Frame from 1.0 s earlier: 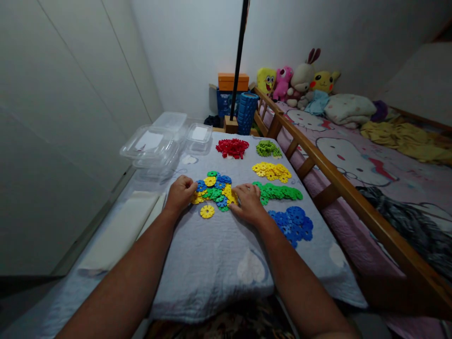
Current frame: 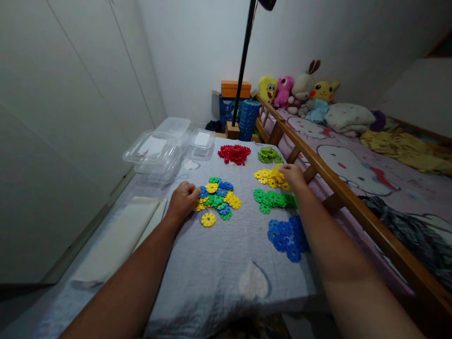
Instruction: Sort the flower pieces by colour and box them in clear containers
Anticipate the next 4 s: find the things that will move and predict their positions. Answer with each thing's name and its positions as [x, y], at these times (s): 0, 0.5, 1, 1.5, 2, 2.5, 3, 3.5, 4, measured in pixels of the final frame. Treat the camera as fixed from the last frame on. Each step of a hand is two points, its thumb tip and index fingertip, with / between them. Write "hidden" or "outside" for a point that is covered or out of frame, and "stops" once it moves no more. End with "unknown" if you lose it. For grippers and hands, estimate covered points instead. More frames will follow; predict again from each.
yellow flower piece: [230, 198] [230, 198] [230, 198] [232, 197] [249, 187] [275, 168] hidden hidden hidden
right hand: [279, 170]/[278, 172] [280, 168]/[277, 167] [275, 169]/[271, 168] [234, 205]/[231, 194] [251, 185]/[248, 186] [277, 167]/[273, 167] [280, 170]/[276, 168] [251, 181]/[247, 181] [236, 200]/[232, 196]

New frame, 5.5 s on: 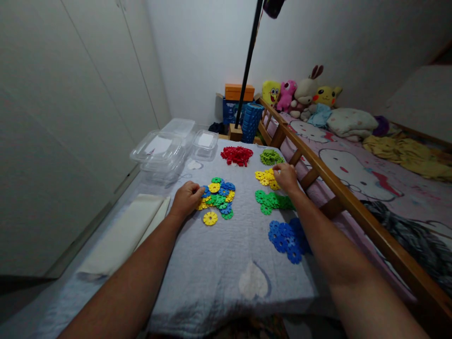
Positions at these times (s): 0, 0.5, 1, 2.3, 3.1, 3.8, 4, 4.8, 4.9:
blue flower piece: [231, 187] [231, 187] [231, 187] [231, 187] [232, 186] [275, 198] [294, 214] [298, 225] hidden
right hand: [276, 171]/[272, 170] [255, 176]/[252, 174] [276, 173]/[272, 173] [245, 179]/[241, 180] [234, 189]/[229, 186] [276, 197]/[275, 194] [296, 212]/[294, 209] [294, 220]/[290, 219] [280, 217]/[276, 216]

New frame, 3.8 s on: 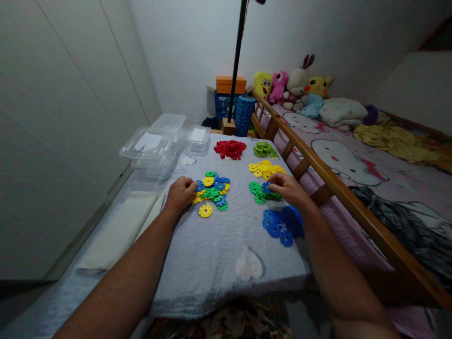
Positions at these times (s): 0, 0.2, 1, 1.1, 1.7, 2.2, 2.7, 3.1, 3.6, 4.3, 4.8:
blue flower piece: [267, 187] [286, 202] [290, 212] hidden hidden hidden hidden hidden hidden hidden hidden
blue flower piece: [221, 202] [221, 202] [221, 202] [221, 202] [223, 200] [240, 202] [290, 222] [292, 226] hidden hidden hidden
green flower piece: [223, 207] [223, 207] [223, 207] [223, 207] [223, 207] [223, 207] [223, 207] [223, 207] [223, 207] [234, 204] [267, 190]
left hand: [197, 183]/[193, 191] [197, 183]/[193, 190] [197, 182]/[193, 190] [197, 182]/[192, 190] [204, 186]/[203, 180] [205, 188]/[205, 182] [211, 195]/[209, 186] [204, 219]/[198, 190] [210, 216]/[207, 197] [211, 213]/[209, 195] [210, 212]/[206, 195]
right hand: [268, 187]/[267, 184] [287, 200]/[286, 197] [286, 208]/[282, 207] [272, 206]/[269, 205] [218, 203]/[220, 196] [240, 206]/[237, 199] [287, 225]/[283, 220] [290, 230]/[286, 223] [234, 216]/[232, 208] [236, 207]/[233, 197] [266, 191]/[264, 185]

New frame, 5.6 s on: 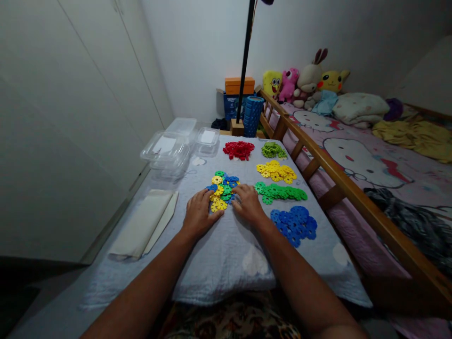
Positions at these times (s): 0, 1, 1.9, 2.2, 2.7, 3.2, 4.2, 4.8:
blue flower piece: [232, 199] [236, 192] [264, 198] [280, 214] hidden hidden hidden hidden
blue flower piece: hidden [234, 179] [234, 179] [234, 179] [234, 179] [231, 179] [270, 197] [293, 216]
left hand: [220, 210]/[215, 192] [231, 206]/[219, 180] [230, 202]/[221, 180] stops
right hand: [233, 200]/[230, 192] [237, 197]/[232, 190] [264, 201]/[260, 194] [280, 217]/[273, 210] [266, 204]/[261, 197] [233, 184]/[231, 177] [270, 202]/[264, 193] [293, 223]/[284, 210]

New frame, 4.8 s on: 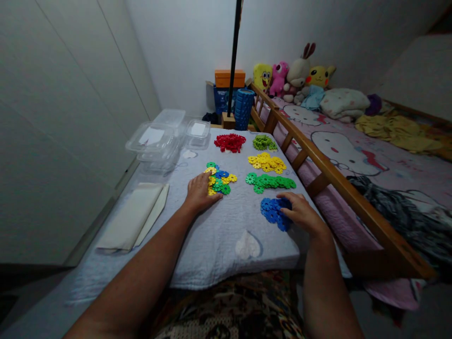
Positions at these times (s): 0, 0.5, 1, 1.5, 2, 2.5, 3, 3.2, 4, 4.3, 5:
green flower piece: [225, 189] [225, 189] [228, 188] [265, 179] [266, 179] hidden hidden hidden hidden hidden hidden
green flower piece: hidden hidden hidden [218, 185] [218, 185] [218, 185] [220, 188] [224, 189] [254, 180] hidden hidden
right hand: [283, 209]/[275, 198] [235, 196]/[230, 189] [228, 192]/[226, 183] [264, 181]/[262, 175] [265, 180]/[264, 174] [222, 191]/[221, 182] [220, 194]/[218, 190] [222, 193]/[220, 189] [254, 183]/[250, 178] [236, 184]/[234, 181] [220, 193]/[218, 188]

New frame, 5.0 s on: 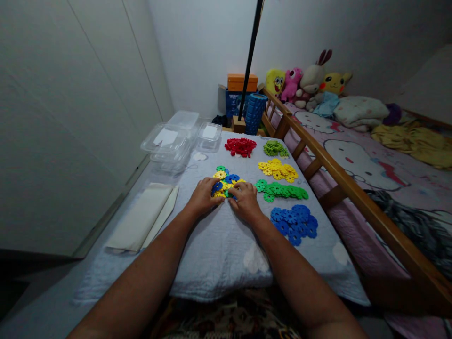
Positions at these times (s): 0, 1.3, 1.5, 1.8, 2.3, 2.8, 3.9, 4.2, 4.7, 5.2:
green flower piece: [231, 193] [272, 184] hidden hidden hidden hidden hidden hidden hidden hidden
blue flower piece: [235, 199] [235, 199] [235, 199] [235, 199] [238, 199] [243, 198] [308, 211] hidden hidden hidden
right hand: [229, 198]/[227, 193] [272, 186]/[268, 183] [272, 186]/[268, 183] [244, 194]/[243, 192] [236, 203]/[236, 199] [242, 201]/[240, 195] [302, 213]/[297, 205] [259, 203]/[254, 197] [244, 185]/[237, 180] [249, 183]/[246, 177]

